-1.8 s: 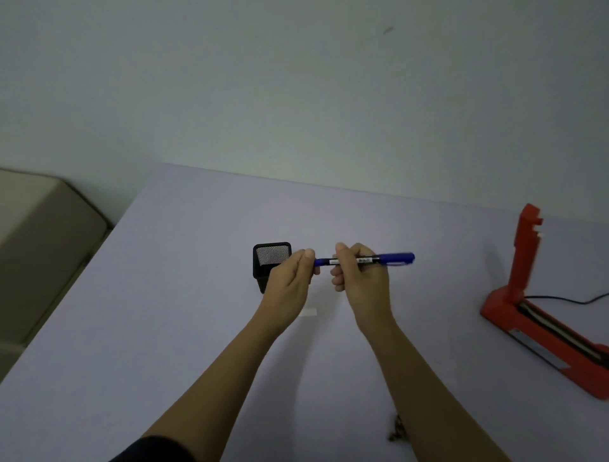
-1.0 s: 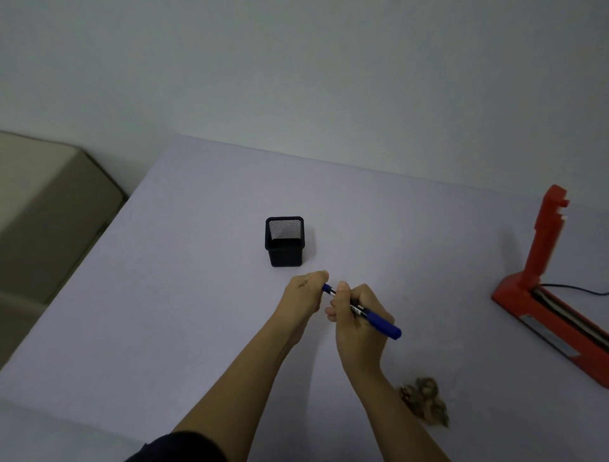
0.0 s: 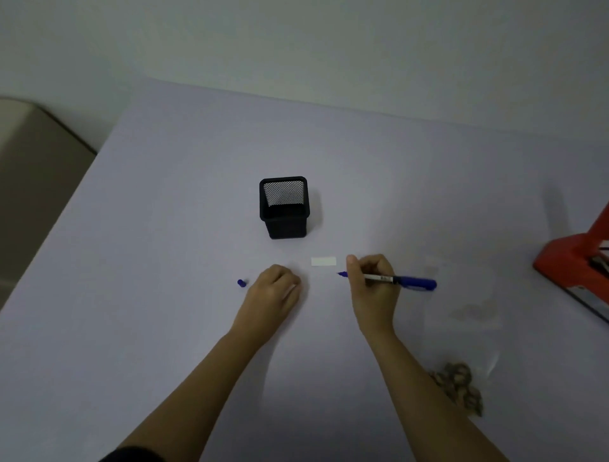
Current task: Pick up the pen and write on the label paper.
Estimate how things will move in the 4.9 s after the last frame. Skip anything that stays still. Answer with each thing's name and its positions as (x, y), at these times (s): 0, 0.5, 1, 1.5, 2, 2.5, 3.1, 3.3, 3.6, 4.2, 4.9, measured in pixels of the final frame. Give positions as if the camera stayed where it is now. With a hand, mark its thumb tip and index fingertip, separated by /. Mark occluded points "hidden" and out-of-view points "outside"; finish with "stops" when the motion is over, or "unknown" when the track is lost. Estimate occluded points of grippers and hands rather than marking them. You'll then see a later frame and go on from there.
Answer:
blue marker pen: (387, 279) (365, 268) (360, 259) (361, 262) (360, 263) stops
left hand: (297, 285)/(294, 284) (318, 271)/(310, 261) (323, 280)/(316, 269) (318, 277)/(314, 269) (307, 267)/(301, 259) (314, 274)/(311, 269) stops
right hand: (349, 255)/(353, 271) (338, 248)/(337, 269) (335, 243)/(334, 261) (334, 242)/(333, 262) (333, 244)/(333, 265) stops

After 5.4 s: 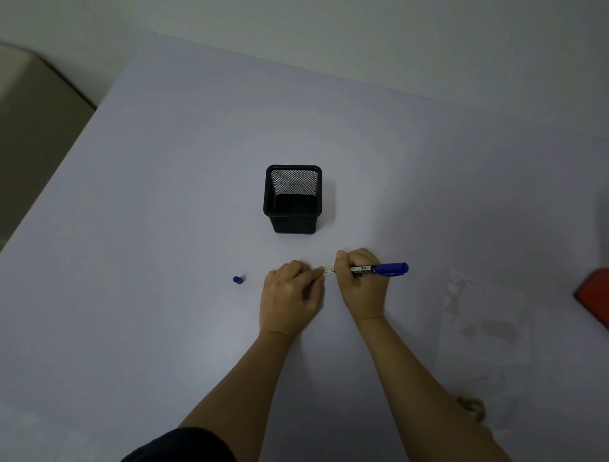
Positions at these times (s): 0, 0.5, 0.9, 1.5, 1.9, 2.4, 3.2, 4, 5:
blue marker pen: (369, 270) (371, 268) (370, 270) (368, 271) (363, 274) (366, 272) (367, 274) (370, 271) (403, 256)
right hand: (343, 252)/(344, 274) (346, 251)/(346, 274) (342, 252)/(342, 274) (341, 252)/(341, 272) (341, 252)/(341, 274) (342, 251)/(342, 273) (342, 251)/(342, 273) (345, 250)/(343, 271) (373, 236)/(362, 253)

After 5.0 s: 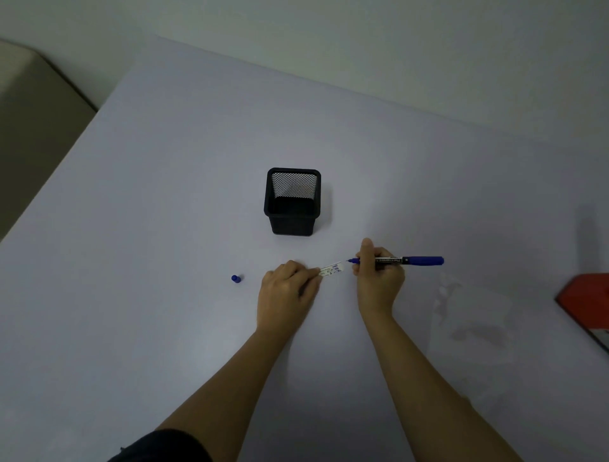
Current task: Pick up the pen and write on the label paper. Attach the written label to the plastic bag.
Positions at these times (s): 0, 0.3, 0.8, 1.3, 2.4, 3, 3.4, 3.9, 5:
blue marker pen: (396, 260) (436, 279) (450, 288) (411, 295) (322, 168) (308, 192) stops
small blue pen cap: (236, 278) (236, 278) (264, 278) (308, 277) (293, 194) hidden hidden hidden hidden
small white label: (331, 270) (325, 272) (327, 275) (327, 275) (327, 275) (327, 275) (329, 273) (335, 278) (518, 343)
left hand: (318, 277)/(316, 270) (317, 273)/(313, 262) (250, 294)/(253, 284) (296, 273)/(307, 268) (269, 210)/(268, 182) (270, 246)/(273, 231) (319, 283)/(315, 274) (322, 273)/(322, 273) (388, 262)/(424, 236)
right hand: (368, 240)/(357, 256) (403, 252)/(397, 273) (418, 260)/(411, 274) (375, 263)/(380, 276) (329, 145)/(349, 136) (362, 200)/(368, 181) (338, 275)/(336, 263) (344, 274)/(343, 270) (520, 292)/(514, 295)

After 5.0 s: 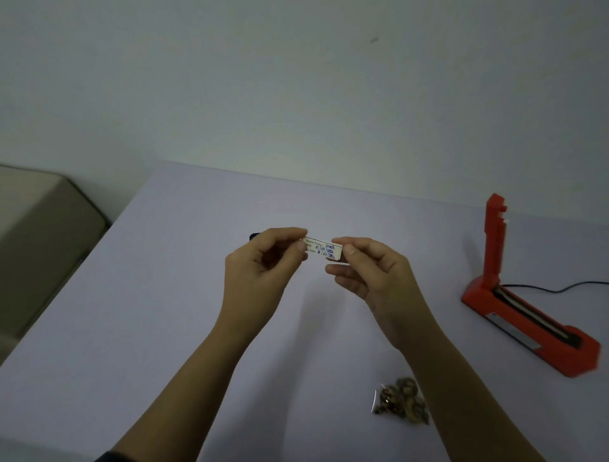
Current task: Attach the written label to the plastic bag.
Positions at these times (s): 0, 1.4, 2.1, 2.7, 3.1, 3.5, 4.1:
small white label: (323, 249) (338, 264) (345, 259) (342, 262) (338, 268) (336, 275) (312, 270)
left hand: (298, 245)/(306, 232) (314, 259)/(325, 246) (317, 250)/(321, 237) (310, 252)/(309, 245) (310, 250)/(310, 251) (309, 254)/(315, 255) (300, 257)/(306, 267)
right hand: (343, 248)/(331, 243) (344, 266)/(338, 256) (347, 259)/(343, 248) (343, 262)/(338, 251) (339, 265)/(334, 256) (332, 266)/(319, 258) (327, 269)/(327, 272)

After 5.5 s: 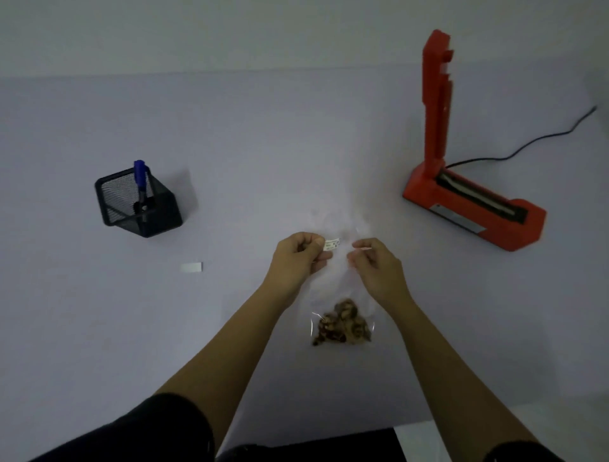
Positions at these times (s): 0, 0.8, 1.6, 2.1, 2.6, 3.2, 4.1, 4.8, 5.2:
small white label: (329, 245) (346, 245) (347, 244) (342, 244) (341, 244) (341, 248) (317, 193) (286, 93) (286, 96)
clear plastic bag of dried slices: (342, 284) (342, 284) (342, 284) (342, 284) (342, 284) (342, 284) (317, 232) (288, 129) (290, 129)
left hand: (319, 241)/(325, 246) (330, 237)/(331, 241) (327, 243)/(324, 242) (320, 259)/(325, 241) (318, 262)/(325, 240) (315, 266)/(327, 243) (289, 220)/(281, 207) (260, 115)/(254, 106) (235, 117)/(217, 103)
right hand: (357, 252)/(353, 248) (357, 246)/(358, 245) (360, 249)/(365, 244) (356, 258)/(354, 238) (356, 258)/(354, 237) (355, 262)/(351, 239) (319, 256)/(354, 217) (289, 140)/(313, 126) (286, 164)/(302, 147)

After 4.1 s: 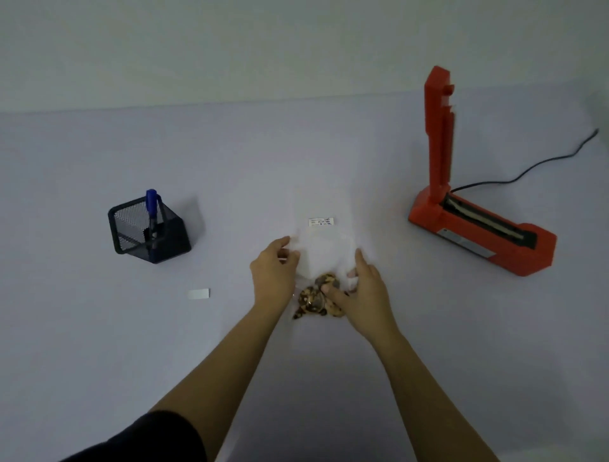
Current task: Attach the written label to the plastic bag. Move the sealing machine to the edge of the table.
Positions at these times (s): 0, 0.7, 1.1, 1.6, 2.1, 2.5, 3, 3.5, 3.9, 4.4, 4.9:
blue marker pen: (152, 217) (152, 217) (152, 217) (177, 188) (234, 91) (237, 90) (237, 90) (237, 90) (237, 90) hidden hidden
small white label: (322, 222) (291, 126) (291, 129) (291, 129) (291, 129) (291, 129) (291, 129) (291, 129) hidden hidden hidden
label backing paper strip: (199, 293) (199, 293) (199, 293) (199, 293) (199, 293) (199, 293) (194, 289) (185, 304) outside outside outside
clear plastic bag of dried slices: (322, 259) (292, 157) (295, 159) (295, 159) (295, 159) (295, 159) (295, 159) (295, 159) (295, 159) hidden hidden
black mesh pen holder: (149, 230) (149, 230) (149, 230) (176, 202) (229, 108) (234, 101) (234, 101) (234, 101) (234, 101) hidden hidden
left hand: (294, 249)/(286, 236) (266, 147)/(260, 138) (242, 151)/(225, 138) (199, 206)/(154, 170) (250, 111)/(215, 78) (254, 120)/(217, 76) (202, 296)/(187, 285) (165, 306)/(165, 302) outside outside outside
right hand: (324, 285)/(358, 246) (294, 170)/(317, 155) (291, 194)/(307, 177) (265, 255)/(282, 223) (267, 255)/(284, 225) (268, 255)/(284, 224) (267, 256)/(284, 225) (260, 260)/(277, 230) outside/(76, 421) outside (181, 446)/(185, 423)

